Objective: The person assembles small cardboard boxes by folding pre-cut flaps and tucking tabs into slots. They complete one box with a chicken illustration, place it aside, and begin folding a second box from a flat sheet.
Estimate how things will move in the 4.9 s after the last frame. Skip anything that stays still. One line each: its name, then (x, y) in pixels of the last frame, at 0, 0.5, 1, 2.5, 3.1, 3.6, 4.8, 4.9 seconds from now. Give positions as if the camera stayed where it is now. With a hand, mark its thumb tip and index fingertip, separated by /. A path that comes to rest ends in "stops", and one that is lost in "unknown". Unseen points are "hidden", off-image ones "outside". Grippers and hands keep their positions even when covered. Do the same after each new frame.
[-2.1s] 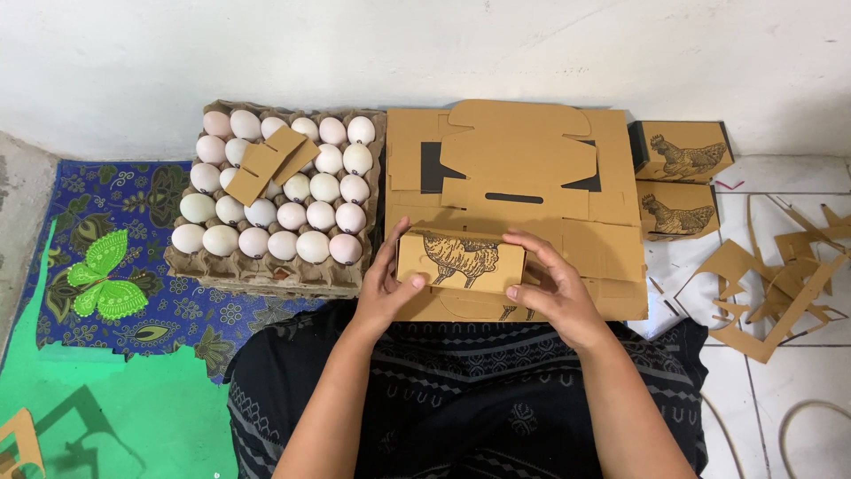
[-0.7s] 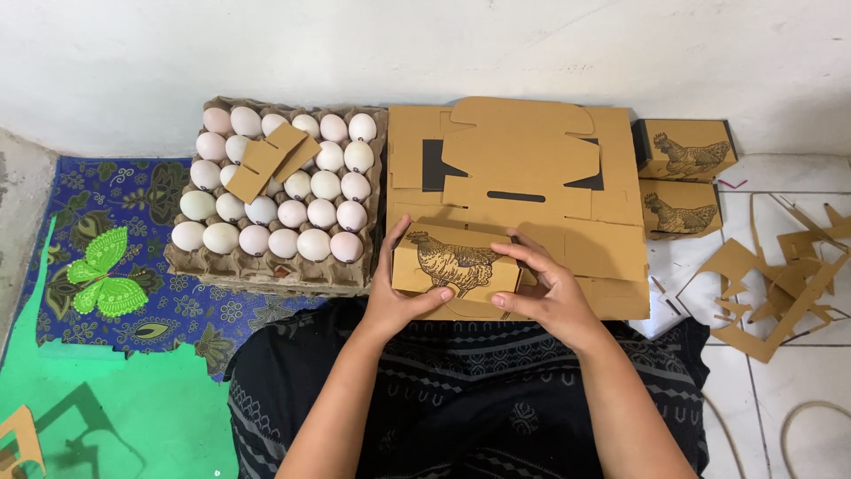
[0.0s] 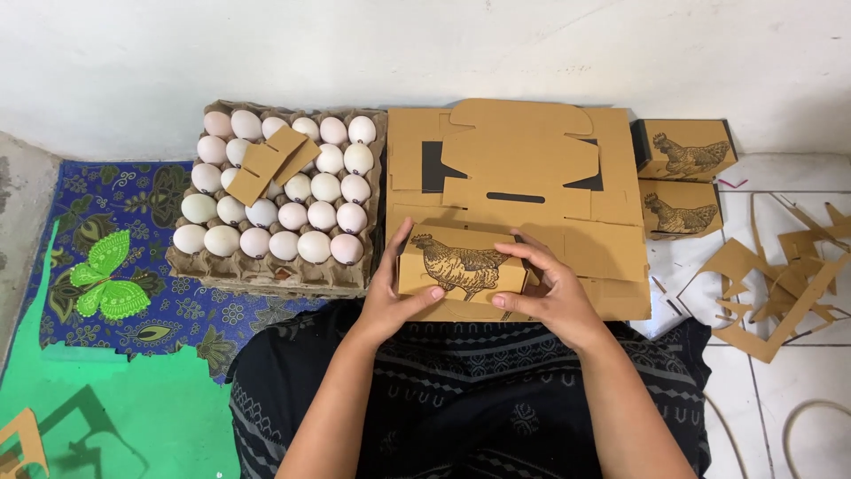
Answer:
folded cardboard box with chicken illustration: (463, 263) (466, 266) (469, 266) (475, 266) (474, 267) (475, 266) stops
left hand: (445, 292)/(411, 218) (421, 270)/(406, 222) (434, 286)/(410, 223) (432, 281)/(411, 222) (441, 290)/(412, 222) (446, 283)/(425, 233) (443, 275)/(429, 239) (438, 271)/(429, 238)
right hand: (491, 303)/(496, 244) (496, 303)/(503, 246) (495, 293)/(499, 241) (504, 289)/(526, 217) (502, 293)/(519, 228) (502, 292)/(515, 234) (513, 278)/(520, 231) (515, 279)/(523, 231)

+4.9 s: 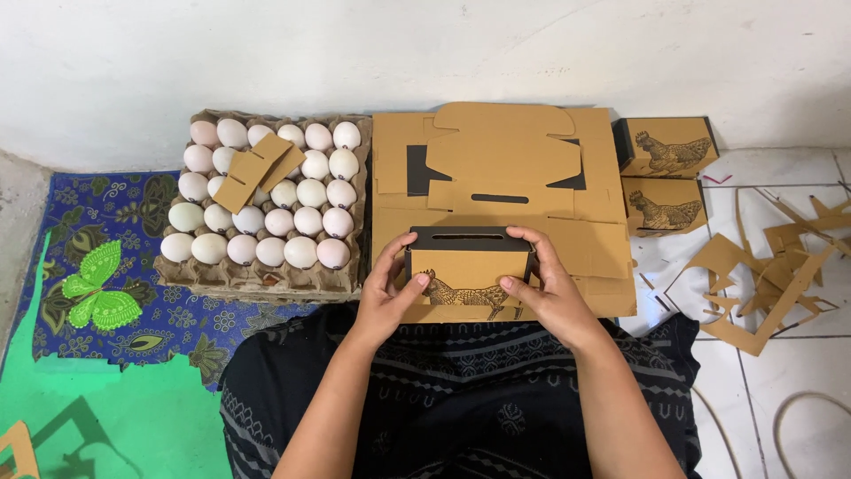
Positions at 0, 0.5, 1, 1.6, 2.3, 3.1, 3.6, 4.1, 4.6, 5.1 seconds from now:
folded cardboard box with chicken illustration: (468, 265) (475, 269) (474, 271) (488, 266) (528, 260) (565, 246) (591, 243) (619, 235) (639, 231) (662, 236)
left hand: (426, 274)/(417, 242) (440, 280)/(422, 235) (440, 276)/(419, 235) (450, 278)/(429, 231) (492, 275)/(470, 219) (516, 246)/(505, 206) (556, 253)/(537, 206) (562, 235)/(551, 201) (606, 233)/(578, 187) (625, 242)/(597, 195)
right hand: (503, 280)/(509, 232) (495, 285)/(510, 233) (500, 284)/(515, 233) (518, 275)/(533, 223) (558, 261)/(584, 212) (601, 240)/(628, 227) (633, 233)/(651, 222) (670, 236)/(694, 230) (680, 238)/(722, 246) (710, 242)/(740, 250)

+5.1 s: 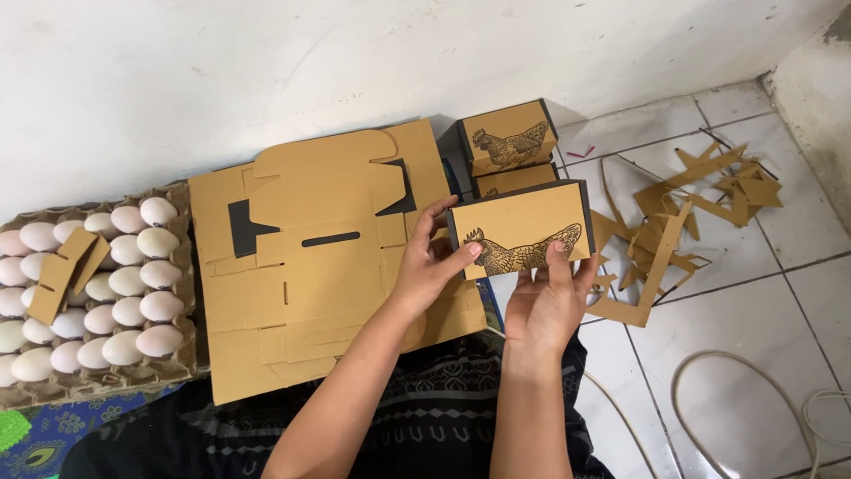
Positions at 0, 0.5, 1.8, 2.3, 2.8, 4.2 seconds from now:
folded cardboard box with chicken illustration: (521, 230) (555, 191) (523, 182) (522, 175) (530, 184) (530, 184)
small rounded cardboard cutout strip: hidden hidden (335, 329) (335, 329) (335, 329) (366, 327)
left hand: (482, 246)/(457, 199) (514, 207)/(484, 169) (477, 181)/(448, 180) (509, 190)/(460, 174) (516, 187)/(463, 151) (321, 299)/(308, 266)
right hand: (555, 232)/(599, 229) (553, 240)/(585, 232) (546, 247)/(569, 226) (543, 250)/(566, 226) (540, 249)/(564, 228) (487, 276)/(496, 245)

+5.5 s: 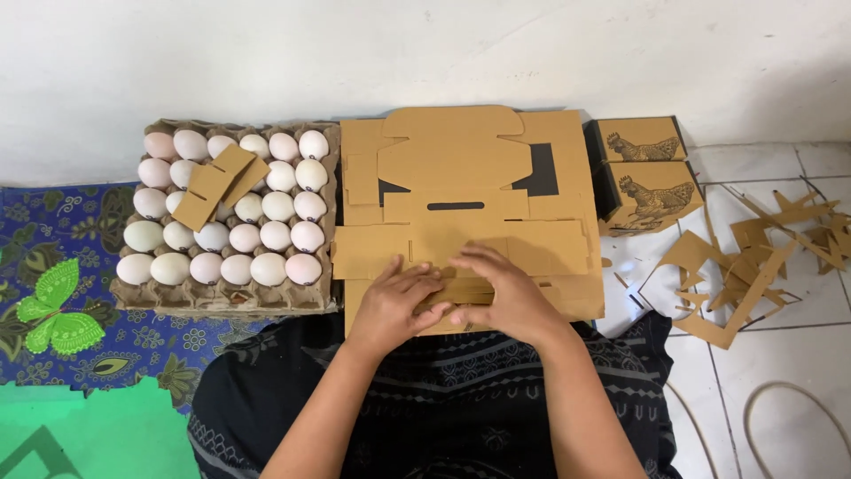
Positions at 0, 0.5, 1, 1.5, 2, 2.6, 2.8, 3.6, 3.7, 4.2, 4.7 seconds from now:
small rounded cardboard cutout strip: hidden (454, 285) (459, 279) (452, 290) (455, 290) (455, 292) (449, 294) (565, 216) (606, 243) (635, 255) (625, 260)
left hand: (445, 304)/(440, 284) (384, 276)/(385, 274) (372, 274)/(396, 300) (407, 293)/(379, 250) (410, 301)/(388, 254) stops
right hand: (451, 319)/(453, 261) (468, 300)/(457, 289) (474, 291)/(464, 277) (465, 313)/(454, 290) (462, 318)/(451, 296) (455, 301)/(453, 297) (456, 291)/(456, 295) (568, 238)/(578, 226) (584, 248)/(601, 237) (644, 263)/(660, 230) (445, 294)/(444, 261)

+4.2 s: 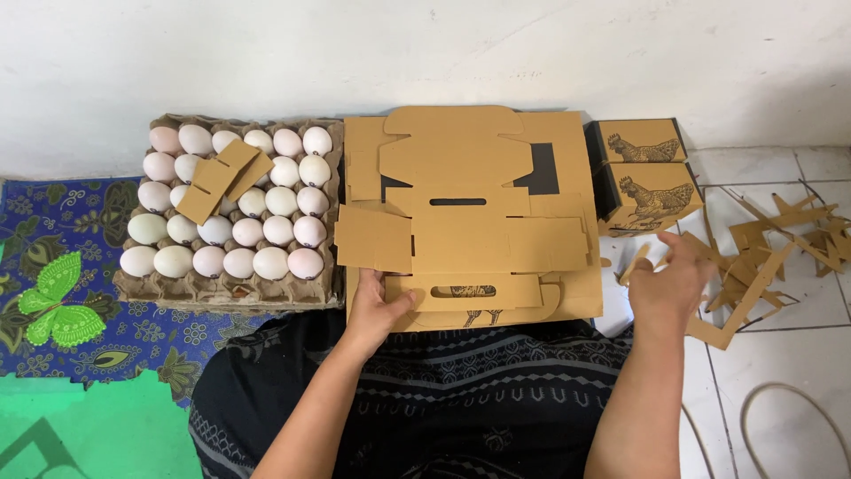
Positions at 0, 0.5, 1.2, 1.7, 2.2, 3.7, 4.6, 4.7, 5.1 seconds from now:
left hand: (412, 298)/(392, 249) (411, 297)/(390, 252) (384, 279)/(372, 247) (387, 284)/(369, 257) (380, 270)/(368, 245) (385, 263)/(374, 254) (376, 274)/(357, 239) (377, 285)/(390, 246) (433, 306)/(433, 269)
right hand: (644, 269)/(661, 236) (444, 293)/(445, 260) (433, 328)/(430, 290) (426, 336)/(422, 291) (419, 339)/(426, 316) (420, 299)/(432, 310) (427, 295)/(432, 279) (427, 295)/(433, 281) (423, 297)/(434, 287)

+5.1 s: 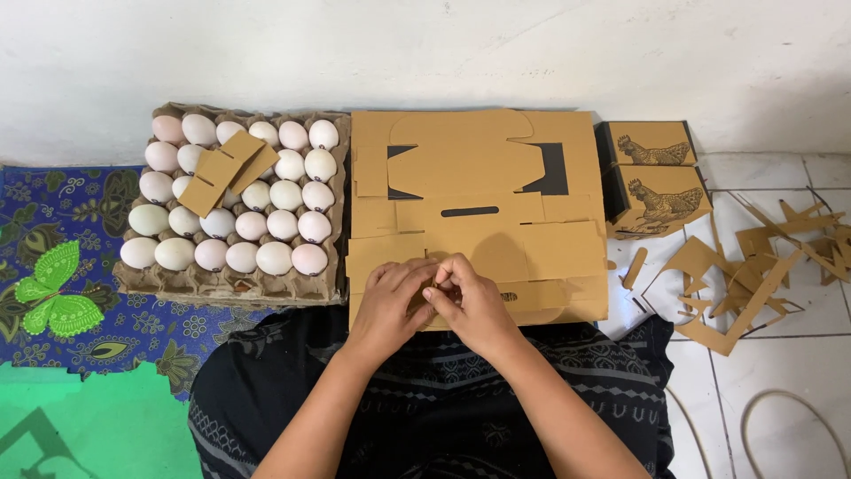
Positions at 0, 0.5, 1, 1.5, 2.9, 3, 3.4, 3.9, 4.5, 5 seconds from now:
flat pre-cut cardboard box sheet: (469, 216) (471, 217) (473, 226) (474, 230) (478, 231) (477, 232) stops
left hand: (438, 304)/(440, 266) (435, 304)/(436, 261) (444, 307)/(431, 257) (443, 312)/(428, 248) (411, 230)/(388, 189) (412, 232)/(392, 191) (417, 237)/(409, 207) (418, 246)/(418, 212) (423, 242)/(429, 227) (420, 253)/(423, 232)
right hand: (429, 295)/(441, 285) (466, 312)/(463, 307) (463, 307)/(461, 307) (458, 312)/(451, 295) (452, 304)/(425, 283) stops

